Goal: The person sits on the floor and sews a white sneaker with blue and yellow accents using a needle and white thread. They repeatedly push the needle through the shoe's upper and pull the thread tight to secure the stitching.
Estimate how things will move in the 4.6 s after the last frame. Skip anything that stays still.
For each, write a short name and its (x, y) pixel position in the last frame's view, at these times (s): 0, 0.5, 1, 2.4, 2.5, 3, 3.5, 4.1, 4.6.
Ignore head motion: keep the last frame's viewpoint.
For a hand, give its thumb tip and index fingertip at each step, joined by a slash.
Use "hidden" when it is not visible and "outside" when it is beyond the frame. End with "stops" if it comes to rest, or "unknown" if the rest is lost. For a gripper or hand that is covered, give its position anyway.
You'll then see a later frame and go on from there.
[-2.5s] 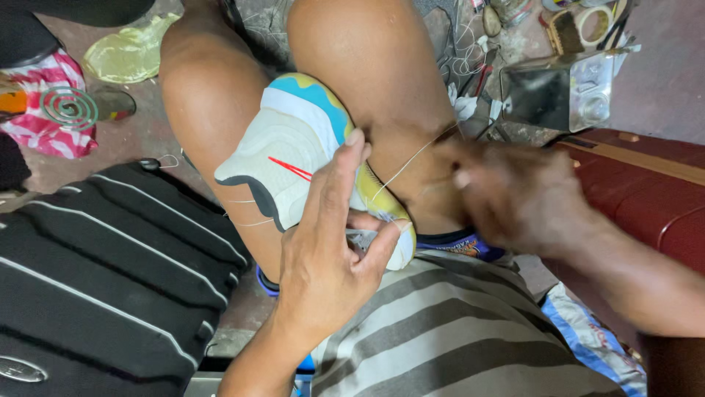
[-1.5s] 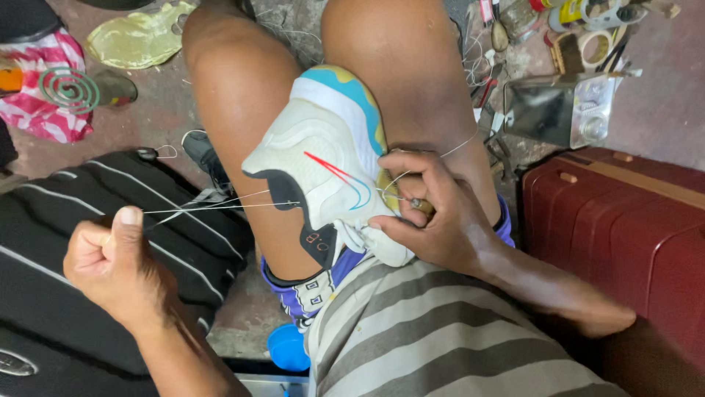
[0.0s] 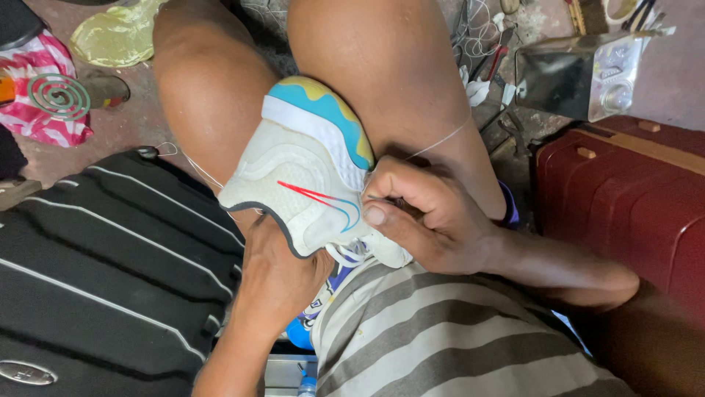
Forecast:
white sneaker with blue and yellow sole: (314, 179) (319, 180) (328, 183) (325, 182) (326, 183) (327, 181) (323, 181) (359, 166) (329, 181)
sewing awl with brass-colored handle: (397, 203) (418, 207) (438, 210) (403, 208) (403, 206) hidden hidden (442, 184) (425, 191)
white thread: (435, 143) (448, 133) (401, 200) (401, 209) (401, 207) (385, 203) (209, 172) (246, 224) (401, 203)
left hand: (328, 232)/(340, 217) (328, 267)/(326, 228) (344, 235)/(342, 220) (344, 231)/(344, 213) (347, 230)/(347, 216) (352, 222)/(356, 218) (342, 240)/(339, 228) (329, 252)/(318, 233) (274, 223)/(286, 226)
right hand: (370, 212)/(376, 213) (379, 190)/(382, 198) (431, 234)/(420, 186) (424, 208)/(403, 198) (420, 209)/(403, 199) (407, 212)/(403, 199) (387, 209)/(391, 192) (418, 195)/(421, 182) (394, 204)/(396, 195)

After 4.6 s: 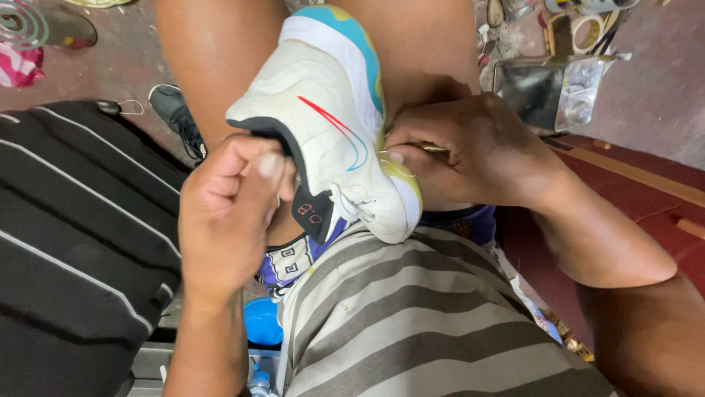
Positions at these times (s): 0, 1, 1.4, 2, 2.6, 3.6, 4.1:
white sneaker with blue and yellow sole: (336, 127) (302, 130) (297, 138) (326, 134) (332, 107) (319, 113) (325, 106)
sewing awl with brass-colored handle: (427, 147) hidden hidden (440, 142) (421, 148) (500, 152) hidden
white thread: (399, 165) (415, 125) (431, 107) (399, 159) (405, 146) (420, 175) (431, 109)
left hand: (274, 163)/(285, 169) (309, 198)/(309, 165) (303, 207)/(305, 173) (290, 194)/(275, 186) (411, 158)/(412, 137) (377, 188)/(382, 112) (409, 195)/(377, 88)
right hand: (396, 159)/(399, 149) (382, 169)/(381, 149) (382, 167)/(414, 140) (443, 142)/(486, 138) (430, 159)/(462, 151) (462, 179)/(464, 169) (591, 27)/(581, 20)

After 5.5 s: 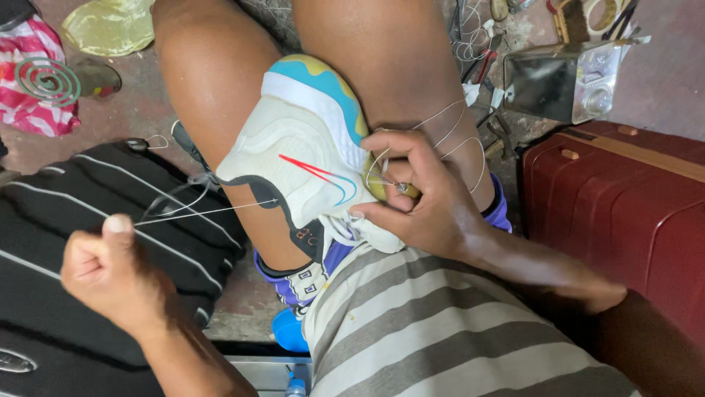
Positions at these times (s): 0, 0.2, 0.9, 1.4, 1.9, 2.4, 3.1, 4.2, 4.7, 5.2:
white sneaker with blue and yellow sole: (314, 160) (316, 150) (315, 157) (307, 161) (306, 180) (310, 158) (315, 171) (320, 163) (321, 162) (345, 162)
sewing awl with brass-colored handle: (403, 189) (406, 185) (408, 188) (416, 152) (425, 104) (542, 111) (392, 194) (378, 180) (403, 175) (430, 170)
white thread: (198, 212) (206, 188) (383, 186) (393, 140) (381, 155) (432, 145) (455, 126) stops
left hand: (111, 211)/(109, 258) (260, 218)/(258, 215) (303, 212)/(308, 196) (311, 217)/(325, 198) (318, 241)/(310, 197) (337, 205)/(333, 197) (326, 218)/(324, 194) (344, 203)/(345, 199) (350, 205)/(345, 215) (39, 302)/(8, 288)
right hand: (360, 208)/(373, 140) (368, 217)/(376, 135) (401, 207)/(410, 193) (418, 152)/(423, 172) (398, 124)/(409, 147) (546, 89)/(506, 88) (423, 205)/(392, 186) (398, 188)/(385, 177) (382, 180)/(390, 170) (398, 182)/(397, 170)

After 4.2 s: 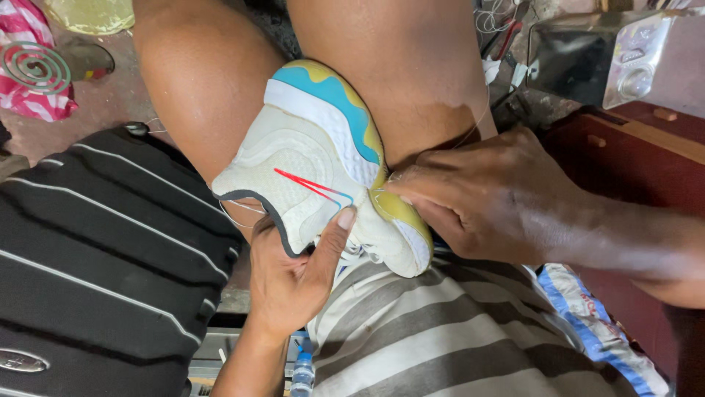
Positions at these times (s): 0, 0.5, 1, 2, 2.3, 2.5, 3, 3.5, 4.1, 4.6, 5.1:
white sneaker with blue and yellow sole: (322, 171) (322, 169) (350, 168) (326, 172) (327, 162) (326, 163) (322, 166) (326, 172) (322, 186) (316, 169) (312, 166)
sewing awl with brass-colored handle: (386, 190) (415, 185) (445, 179) (431, 187) (416, 186) (407, 186) (385, 186) (407, 179) (440, 193) (417, 189) (416, 176)
white thread: (468, 132) (468, 132) (468, 132) (239, 203) (385, 179) (384, 177) (385, 178) (401, 176) (409, 177) (406, 186) (397, 177)
left hand: (348, 215)/(350, 210) (355, 217)/(349, 227) (31, 325)/outside (307, 214)/(305, 203) (314, 223)/(301, 168) (318, 222)/(304, 165) (319, 226)/(319, 192) (314, 227)/(319, 207) (393, 255)/(387, 242) (409, 197)/(400, 189) (404, 205)/(399, 188)
right hand: (408, 200)/(394, 187) (390, 189)/(399, 178) (408, 192)/(408, 177) (399, 199)/(401, 184) (398, 194)/(405, 179) (399, 192)/(399, 177) (391, 198)/(421, 180) (422, 188)/(474, 170) (440, 192)/(471, 176) (433, 195)/(471, 180) (428, 192)/(460, 171)

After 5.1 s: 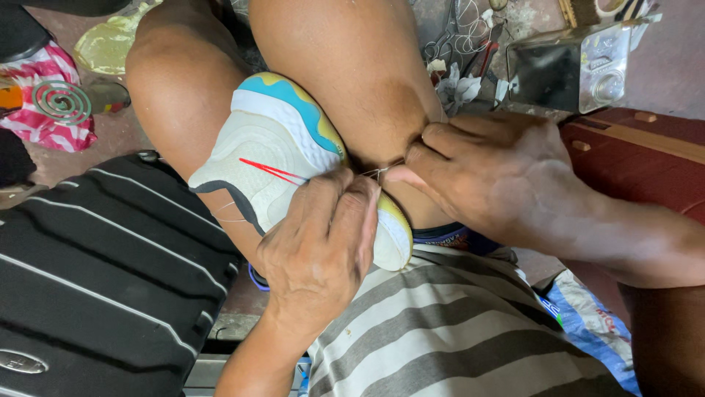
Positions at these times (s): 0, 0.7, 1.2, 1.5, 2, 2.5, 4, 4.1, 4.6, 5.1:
white sneaker with blue and yellow sole: (286, 160) (272, 170) (284, 166) (283, 181) (292, 172) (289, 171) (307, 168) (300, 168) (300, 156) (306, 163)
sewing awl with brass-colored handle: (386, 169) (441, 187) (484, 188) (515, 172) (445, 196) hidden (393, 189) (390, 188) (395, 181) (432, 189)
white thread: (372, 173) (379, 197) (400, 201) (418, 191) (381, 215) (421, 140) (225, 212) (220, 201) (193, 181) (395, 153)
left hand: (372, 194)/(365, 176) (337, 220)/(329, 168) (394, 224)/(358, 139) (367, 228)/(336, 166) (378, 227)/(349, 140) (380, 222)/(318, 137) (164, 214)/(157, 263) (154, 194)/(153, 245) (193, 225)/(167, 237) (306, 208)/(297, 187)
right hand: (397, 183)/(425, 162) (417, 199)/(416, 192) (438, 211)/(439, 203) (494, 195)/(484, 174) (398, 225)/(399, 211) (526, 91)/(523, 74) (350, 214)/(359, 145) (348, 216)/(355, 148) (356, 218)/(356, 138) (417, 231)/(408, 118)

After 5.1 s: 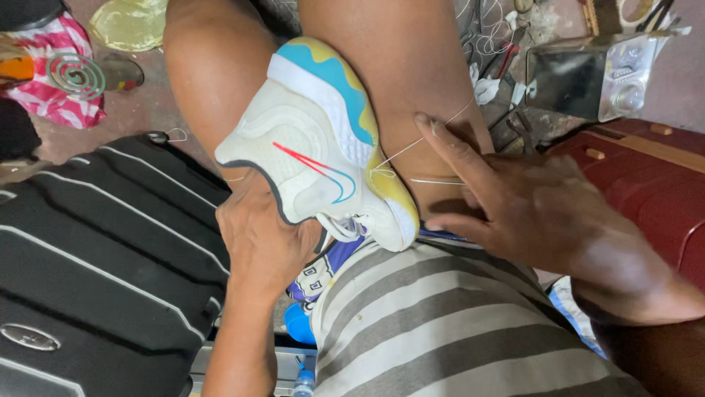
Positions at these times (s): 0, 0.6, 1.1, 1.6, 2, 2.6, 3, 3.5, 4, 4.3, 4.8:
white sneaker with blue and yellow sole: (322, 152) (320, 154) (316, 162) (320, 155) (312, 156) (313, 171) (317, 168) (326, 155) (326, 152) (320, 151) (342, 163)
sewing awl with brass-colored handle: (446, 183) (468, 156) (415, 135) (460, 125) (430, 152) (387, 192) (388, 186) (385, 172) (401, 169) (411, 168) (429, 165)
white thread: (408, 148) (397, 171) (379, 178) (389, 170) (417, 143) (436, 120) (436, 120) (436, 120) (436, 120) (436, 120) (193, 216)
left hand: (318, 198)/(311, 176) (309, 212)/(302, 172) (335, 206)/(320, 193) (343, 249)/(325, 197) (324, 203)/(323, 186) (320, 209)/(319, 174) (329, 202)/(330, 174) (345, 193)/(346, 183) (350, 190)/(349, 187) (350, 196)/(349, 184) (99, 262)/(66, 246)
right hand: (429, 224)/(426, 111) (428, 172)/(437, 162) (396, 152)/(403, 171) (465, 108)/(438, 131) (525, 110)/(514, 85) (415, 202)/(391, 183) (418, 202)/(389, 174) (411, 182)/(391, 160) (393, 178)/(390, 166) (376, 172)/(390, 169) (402, 173)/(395, 158)

